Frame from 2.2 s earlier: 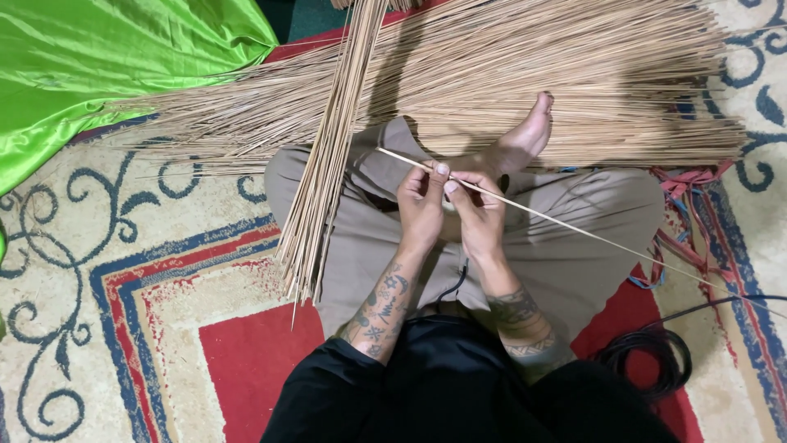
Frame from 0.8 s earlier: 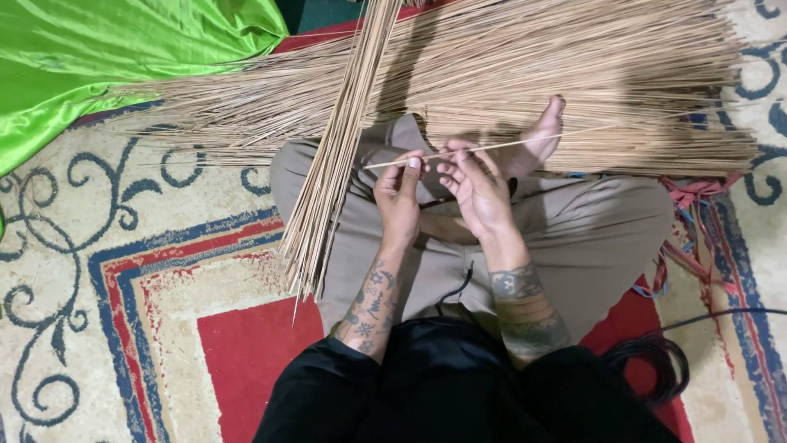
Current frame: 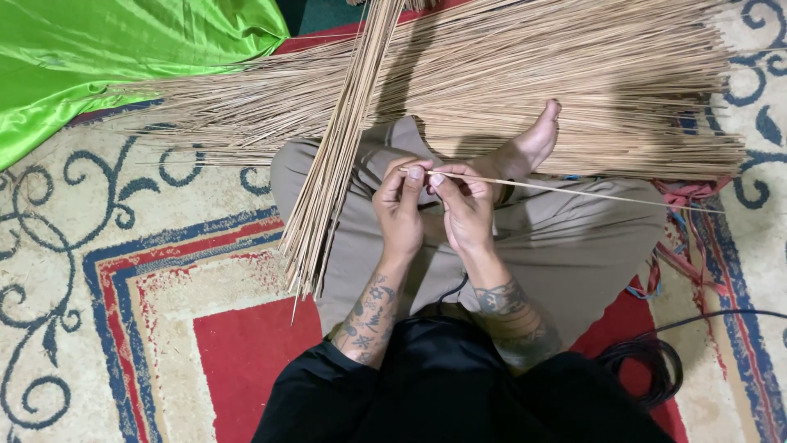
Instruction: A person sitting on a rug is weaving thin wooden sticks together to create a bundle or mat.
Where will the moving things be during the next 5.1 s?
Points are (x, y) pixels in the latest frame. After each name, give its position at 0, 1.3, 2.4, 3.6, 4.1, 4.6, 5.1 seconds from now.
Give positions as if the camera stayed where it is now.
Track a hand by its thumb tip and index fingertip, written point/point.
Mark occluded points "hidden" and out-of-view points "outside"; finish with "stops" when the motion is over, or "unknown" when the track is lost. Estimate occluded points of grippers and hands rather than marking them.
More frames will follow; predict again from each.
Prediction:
thin wooden stick: (561, 191) (549, 190) (575, 237) (505, 85) (507, 87) (515, 87) (518, 88)
left hand: (418, 166)/(431, 162) (407, 159)/(413, 164) (410, 156)/(422, 167) (455, 198)/(457, 198) (444, 197)/(455, 200) (457, 199)/(458, 198) (441, 191)/(451, 194)
right hand: (431, 179)/(435, 170) (435, 175)/(429, 182) (438, 177)/(433, 182) (463, 172)/(463, 164) stops

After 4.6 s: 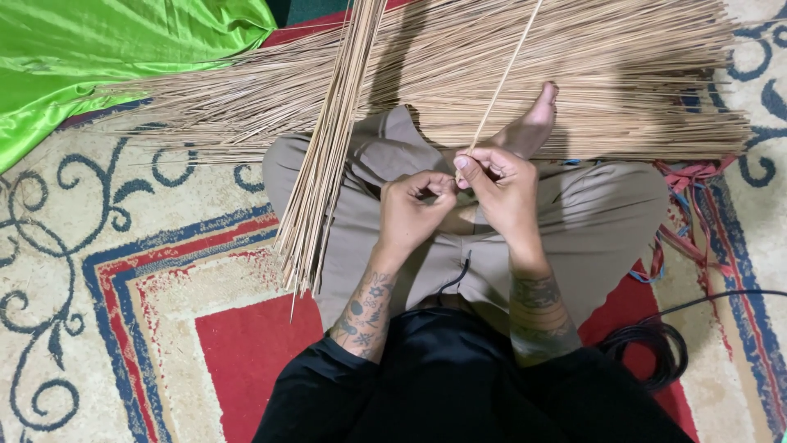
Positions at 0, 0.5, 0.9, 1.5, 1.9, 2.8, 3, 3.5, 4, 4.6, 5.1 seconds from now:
thin wooden stick: (508, 71) (511, 73) (522, 72) (522, 72) (550, 78) (580, 87) (579, 101) (561, 85) (573, 102) (559, 106) (433, 65)
left hand: (451, 190)/(453, 188) (435, 182)/(445, 185) (458, 183)/(464, 186) (456, 174)/(466, 187) (413, 158)/(425, 165) (445, 187)/(446, 194) (439, 183)/(444, 181) (447, 173)/(457, 190) (404, 180)/(410, 181) (419, 178)/(420, 168) (398, 179)/(400, 178)
right hand: (461, 158)/(460, 153) (460, 159)/(458, 155) (463, 157)/(460, 154) (467, 154)/(464, 151) (486, 143)/(482, 144) (505, 135)/(499, 130) (502, 139)/(498, 136) (462, 157)/(457, 158) (563, 108)/(558, 101) (526, 119)/(525, 119) (400, 157)/(393, 152)

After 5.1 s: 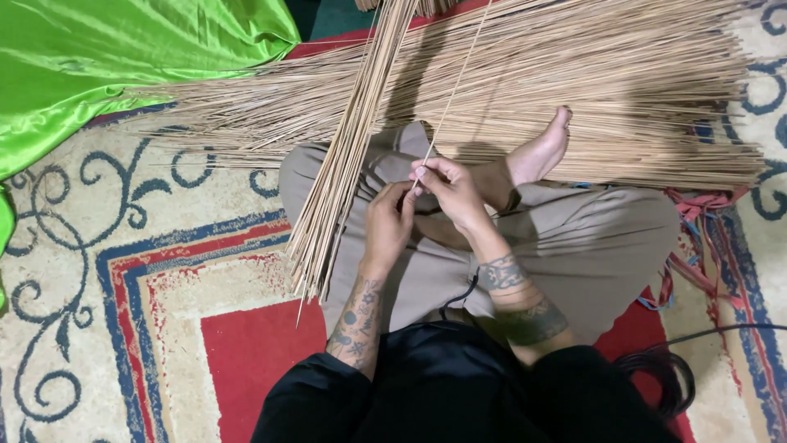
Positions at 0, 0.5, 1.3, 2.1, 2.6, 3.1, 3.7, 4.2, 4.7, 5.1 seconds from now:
thin wooden stick: (457, 84) (363, 112) hidden hidden hidden hidden hidden hidden hidden hidden
thin wooden stick: hidden hidden hidden hidden (446, 109) (589, 165) (646, 201) (612, 202) (600, 197) (564, 176)
left hand: (417, 191)/(418, 189) (351, 174)/(343, 167) (445, 130)/(443, 106) (438, 130)/(442, 123) (430, 119)/(435, 113) (463, 144)/(462, 137) (494, 176)/(491, 170) (452, 156)/(462, 165) (474, 170)/(471, 143) (375, 143)/(387, 140)
right hand: (419, 170)/(412, 164) (477, 155)/(475, 142) (480, 162)/(477, 145) (481, 153)/(478, 143) (478, 154)/(476, 144) (615, 163)/(597, 156) (510, 174)/(501, 168) (521, 170)/(506, 163) (518, 166)/(506, 168) (553, 164)/(539, 162)

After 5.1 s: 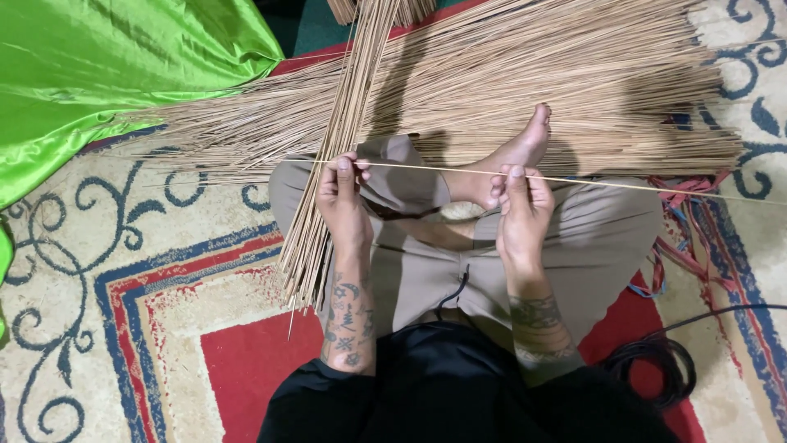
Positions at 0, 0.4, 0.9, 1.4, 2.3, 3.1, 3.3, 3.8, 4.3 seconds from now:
thin wooden stick: (529, 177) (491, 187) (475, 174) (453, 185) (410, 172) (387, 173) (337, 178) (326, 134) (590, 102)
left hand: (342, 159)/(355, 155) (448, 182)/(453, 185) (351, 166)/(362, 162) (435, 182)/(443, 178) (389, 171)/(397, 170) (364, 169)/(374, 169) (408, 176)/(418, 178) (368, 144)/(379, 148) (465, 209)/(465, 214)
right hand: (518, 166)/(505, 165) (472, 177)/(464, 184) (515, 166)/(504, 167) (460, 183)/(453, 169) (493, 172)/(487, 164) (498, 175)/(494, 166) (470, 182)/(467, 173) (491, 184)/(493, 175) (556, 127)/(543, 116)

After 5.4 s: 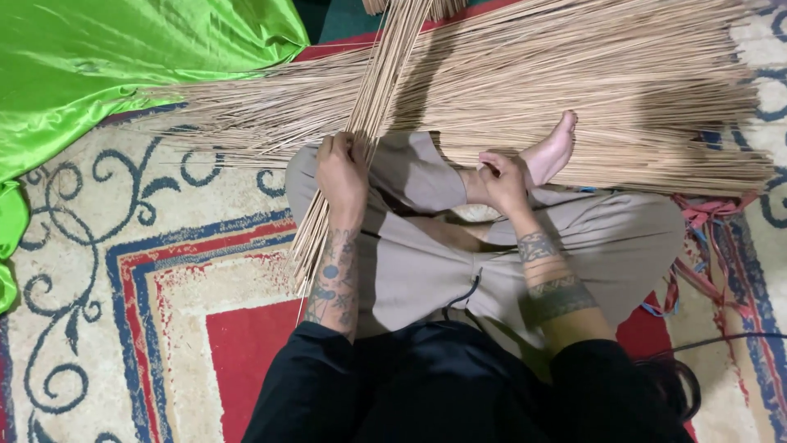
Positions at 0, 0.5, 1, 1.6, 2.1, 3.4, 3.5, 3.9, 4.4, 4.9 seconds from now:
thin wooden stick: hidden hidden hidden (457, 115) (560, 177) (609, 215) (610, 212) (597, 209) (619, 219) (559, 170)
left hand: (360, 146)/(352, 141) (438, 146)/(440, 141) (433, 124)/(431, 120) (448, 133)/(453, 126) (437, 160)/(434, 152) (456, 177)/(462, 174) (455, 180)/(462, 177) (456, 181)/(468, 167) (258, 155)/(226, 148) (419, 140)/(441, 143)
right hand: (482, 170)/(478, 158) (482, 166)/(480, 154) (483, 163)/(482, 153) (489, 159)/(487, 149) (595, 184)/(574, 178) (538, 189)/(525, 184) (542, 188)/(529, 183) (530, 187)/(519, 185) (542, 185)/(529, 181) (496, 158)/(480, 156)

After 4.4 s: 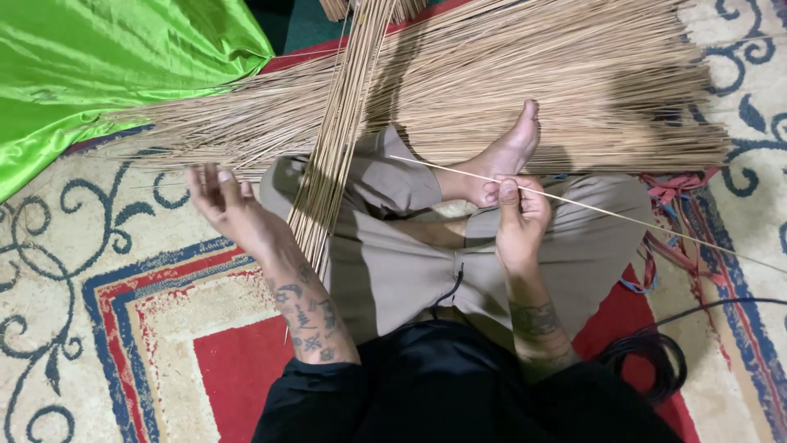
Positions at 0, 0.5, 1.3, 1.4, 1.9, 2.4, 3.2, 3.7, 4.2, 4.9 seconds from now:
thin wooden stick: (584, 207) (522, 163) (479, 175) (480, 170) (481, 160) (474, 172) (439, 165) (421, 168) (395, 157) (293, 176)
left hand: (224, 169)/(189, 165) (383, 143)/(406, 145) (430, 169)/(450, 185) (410, 164)/(432, 181) (393, 169)/(401, 161) (393, 163)/(410, 173) (382, 160)/(394, 166) (401, 163)/(421, 175) (354, 163)/(372, 171) (393, 167)/(407, 175)
right hand: (508, 179)/(497, 177) (461, 156)/(446, 155) (467, 170)/(453, 176) (461, 183)/(454, 160) (520, 157)/(502, 158) (505, 161)/(476, 165) (504, 160)/(491, 168) (512, 161)/(497, 157) (517, 182)/(528, 151) (517, 171)/(517, 165)

